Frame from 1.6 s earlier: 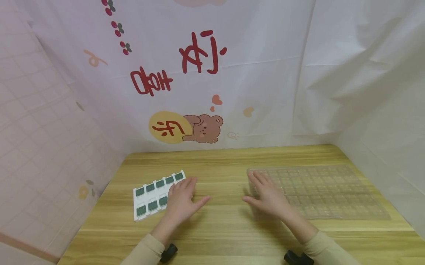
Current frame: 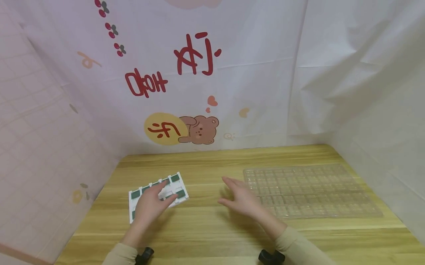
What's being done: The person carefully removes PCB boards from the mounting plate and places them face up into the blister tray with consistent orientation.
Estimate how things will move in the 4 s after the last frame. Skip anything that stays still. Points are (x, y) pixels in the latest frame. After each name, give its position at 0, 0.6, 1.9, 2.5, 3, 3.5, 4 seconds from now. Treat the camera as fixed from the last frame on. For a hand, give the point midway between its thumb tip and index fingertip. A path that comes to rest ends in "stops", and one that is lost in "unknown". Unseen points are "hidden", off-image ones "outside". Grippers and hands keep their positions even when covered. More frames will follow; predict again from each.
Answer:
left hand: (171, 189) (152, 192) (127, 197) (126, 200) stops
right hand: (221, 190) (210, 188) (193, 186) (189, 186) (187, 187) stops

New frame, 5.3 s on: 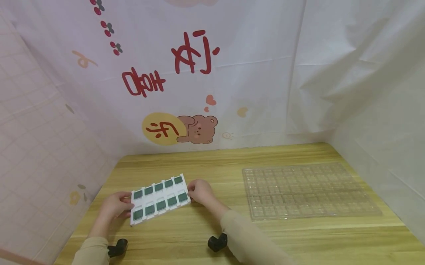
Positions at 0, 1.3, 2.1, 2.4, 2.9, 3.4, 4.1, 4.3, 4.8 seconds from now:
white mounting plate with green boards: (160, 198) (170, 198) (177, 197) (180, 197) (187, 197) (193, 196) (200, 196) (202, 196) (205, 195)
small green PCB board: (178, 180) (189, 181) (196, 181) (199, 182) (206, 182) (212, 183) (220, 183) (222, 183) (225, 182)
small green PCB board: (183, 197) (193, 199) (199, 200) (203, 201) (210, 202) (215, 202) (223, 204) (225, 203) (228, 202)
left hand: (129, 203) (140, 200) (149, 198) (153, 197) (160, 196) (166, 195) (174, 193) (176, 193) (179, 192)
right hand: (188, 194) (198, 196) (205, 198) (208, 198) (215, 199) (221, 201) (229, 201) (231, 201) (235, 200)

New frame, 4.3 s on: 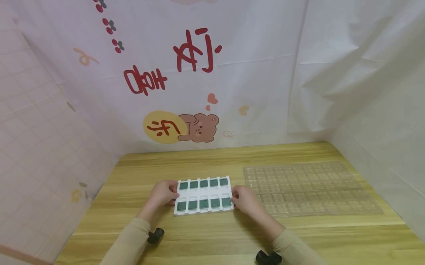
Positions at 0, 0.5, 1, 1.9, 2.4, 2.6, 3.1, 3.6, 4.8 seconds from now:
white mounting plate with green boards: (204, 194) (207, 194) (210, 193) stops
small green PCB board: (224, 182) (227, 181) (229, 181) (233, 180) stops
small green PCB board: (226, 202) (229, 201) (232, 201) (235, 200) stops
left hand: (177, 192) (181, 191) (184, 190) (187, 189) (188, 189) (187, 188) (190, 183) (191, 184) (194, 187)
right hand: (233, 199) (236, 199) (239, 197) (243, 198) (243, 199) (243, 198) (238, 184) (235, 179) (235, 177)

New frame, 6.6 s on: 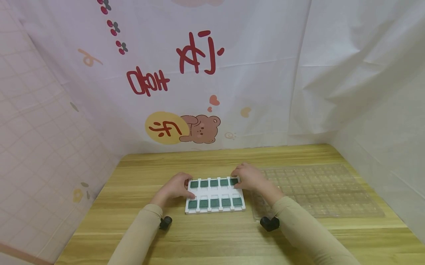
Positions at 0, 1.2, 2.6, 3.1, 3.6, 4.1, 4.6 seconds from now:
small green PCB board: (234, 182) (234, 181) (245, 175) (252, 171) stops
right hand: (234, 183) (234, 185) (245, 178) (251, 173) stops

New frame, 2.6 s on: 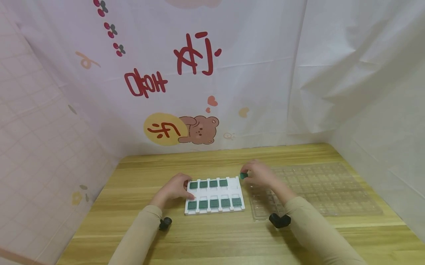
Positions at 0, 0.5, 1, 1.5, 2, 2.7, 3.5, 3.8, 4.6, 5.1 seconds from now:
small green PCB board: (244, 175) (251, 171) (252, 170) (251, 172) stops
right hand: (244, 178) (250, 173) (253, 173) (252, 174) (251, 175) (251, 175) (251, 176) (251, 175) (246, 170) (242, 176)

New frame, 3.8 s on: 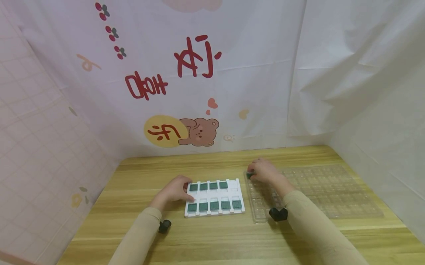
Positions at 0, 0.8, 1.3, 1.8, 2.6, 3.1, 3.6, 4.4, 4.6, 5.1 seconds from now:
right hand: (251, 177) (246, 172) (242, 178) (239, 192) (236, 203) (236, 205) stops

